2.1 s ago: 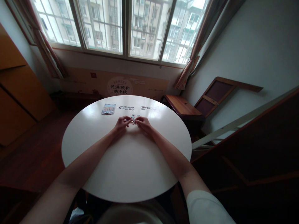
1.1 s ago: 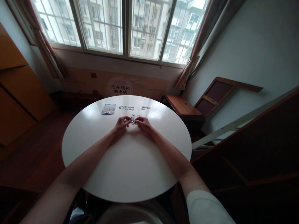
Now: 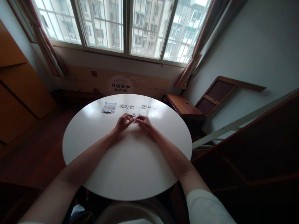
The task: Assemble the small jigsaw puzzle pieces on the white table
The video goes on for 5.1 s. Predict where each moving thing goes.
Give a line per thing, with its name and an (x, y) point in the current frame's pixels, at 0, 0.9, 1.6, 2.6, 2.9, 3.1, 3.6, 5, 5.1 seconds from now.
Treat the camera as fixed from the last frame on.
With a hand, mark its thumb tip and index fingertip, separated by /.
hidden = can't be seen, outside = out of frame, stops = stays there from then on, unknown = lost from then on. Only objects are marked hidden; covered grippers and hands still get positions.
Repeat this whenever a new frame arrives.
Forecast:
small jigsaw puzzle piece: (133, 118) (121, 114) hidden hidden (119, 109) stops
left hand: (134, 119)/(134, 118) (120, 116)/(122, 115) (124, 119)/(121, 117) (126, 114)/(122, 109) (128, 117)/(128, 116) (130, 119)/(131, 119) (131, 124)/(133, 122) (133, 122)/(135, 120) (134, 123)/(134, 121)
right hand: (135, 120)/(136, 120) (136, 119)/(135, 117) (136, 119)/(135, 119) (136, 119)/(135, 119) (141, 117)/(139, 116) (141, 117)/(139, 117) (140, 118)/(138, 118) stops

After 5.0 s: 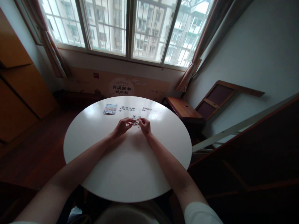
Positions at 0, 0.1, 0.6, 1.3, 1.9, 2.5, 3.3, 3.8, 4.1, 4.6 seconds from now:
right hand: (139, 120)/(138, 120) (138, 120)/(137, 121) (136, 122)/(136, 123) (135, 122)/(136, 122) (135, 122)/(135, 122) stops

